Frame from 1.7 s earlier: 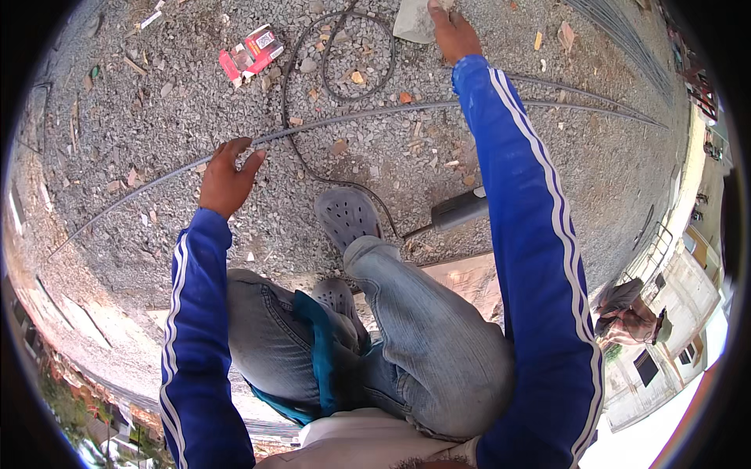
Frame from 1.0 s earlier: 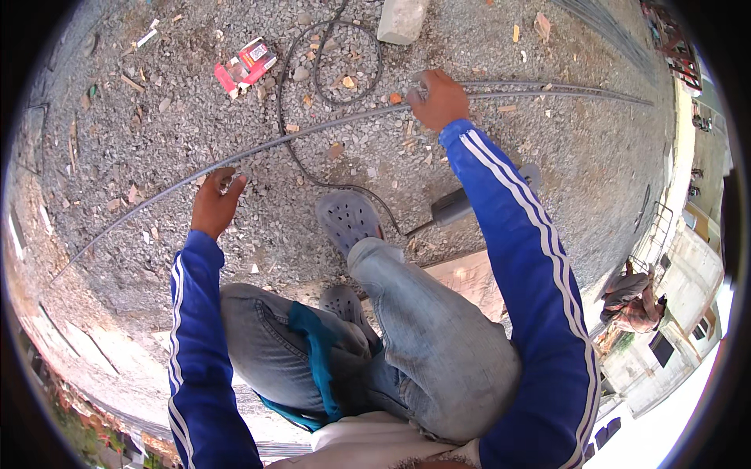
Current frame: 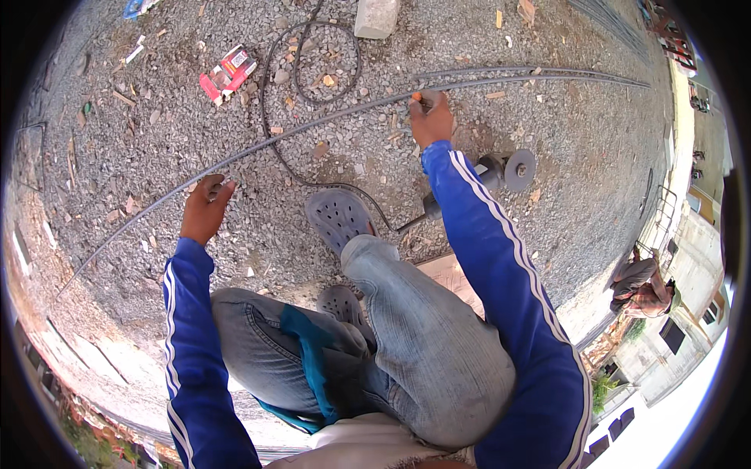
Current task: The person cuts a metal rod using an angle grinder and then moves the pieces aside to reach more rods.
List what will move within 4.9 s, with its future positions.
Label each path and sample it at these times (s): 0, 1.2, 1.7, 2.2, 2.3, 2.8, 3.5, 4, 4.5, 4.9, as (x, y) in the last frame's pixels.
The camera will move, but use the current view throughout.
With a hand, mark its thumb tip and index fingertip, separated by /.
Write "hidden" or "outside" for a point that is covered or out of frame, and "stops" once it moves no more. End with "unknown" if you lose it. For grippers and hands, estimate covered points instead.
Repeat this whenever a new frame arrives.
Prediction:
gray stone block: (377, 16) (377, 16) (377, 16) (383, 10) (378, 19) (390, 77) stops
long metal rod: (312, 124) (312, 124) (316, 125) (318, 124) (316, 126) (318, 127) (326, 97) (318, 102) (315, 99) (323, 100)
left hand: (233, 184)/(222, 177) (229, 186)/(217, 179) (232, 169)/(217, 161) (234, 167)/(220, 161) (232, 168)/(219, 162) (215, 180)/(206, 177) (214, 150)/(204, 148) (194, 163)/(186, 161) (202, 157)/(194, 155) (211, 149)/(207, 146)
right hand: (415, 101)/(422, 93) (440, 82)/(443, 66) (428, 77)/(423, 64) (366, 17)/(405, 10) (370, 33)/(406, 21) (501, 86)/(487, 80) (381, 113)/(416, 103) (414, 171)/(429, 163) (410, 157)/(420, 148) (449, 89)/(457, 88)

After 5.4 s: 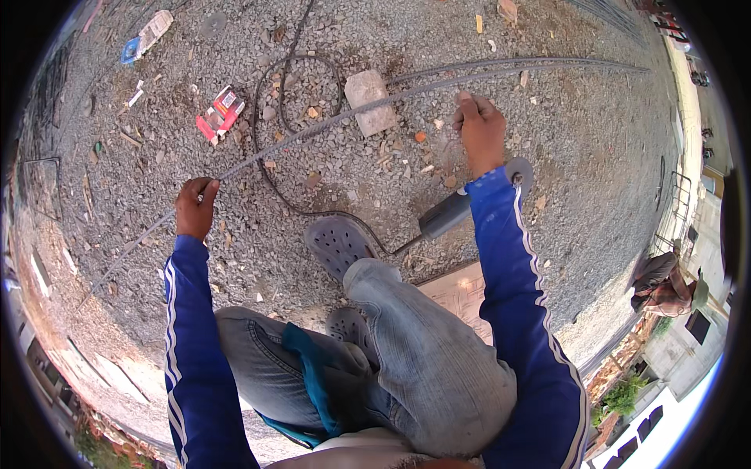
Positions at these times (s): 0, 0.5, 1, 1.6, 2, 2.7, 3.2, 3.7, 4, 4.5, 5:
corded angle grinder: (455, 208) (455, 208) (480, 194) (377, 171) (427, 185) (432, 193) (413, 175) (458, 118) (448, 119) (445, 121) (441, 123)
long metal rod: (312, 130) (310, 123) (318, 116) (302, 127) (302, 127) (302, 127) (302, 127) (312, 125) stops
left hand: (214, 182)/(210, 183) (213, 179)/(208, 177) (217, 169)/(202, 156) (401, 242)/(397, 197) (421, 240)/(413, 220) (445, 251)/(437, 225) (432, 233)/(405, 205) (267, 148)/(254, 146) (273, 151)/(261, 156) stops
right hand: (464, 91)/(456, 102) (476, 99)/(472, 99) (467, 181)/(470, 185) (414, 162)/(389, 158) (476, 180)/(423, 168) (482, 175)/(455, 160) (443, 152)/(432, 152) (459, 131)/(466, 126) (444, 137)/(456, 126) (443, 142)/(453, 130) (442, 144)/(452, 132)

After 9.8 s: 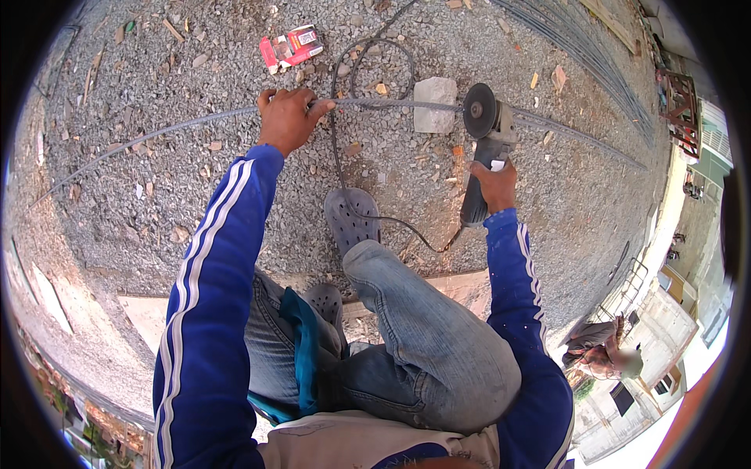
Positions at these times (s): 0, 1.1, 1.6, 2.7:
corded angle grinder: (488, 149) (489, 148) (488, 150) (493, 221)
right hand: (472, 164)/(486, 156) (473, 162)/(486, 156) (472, 164)/(485, 158) (499, 217)/(491, 216)

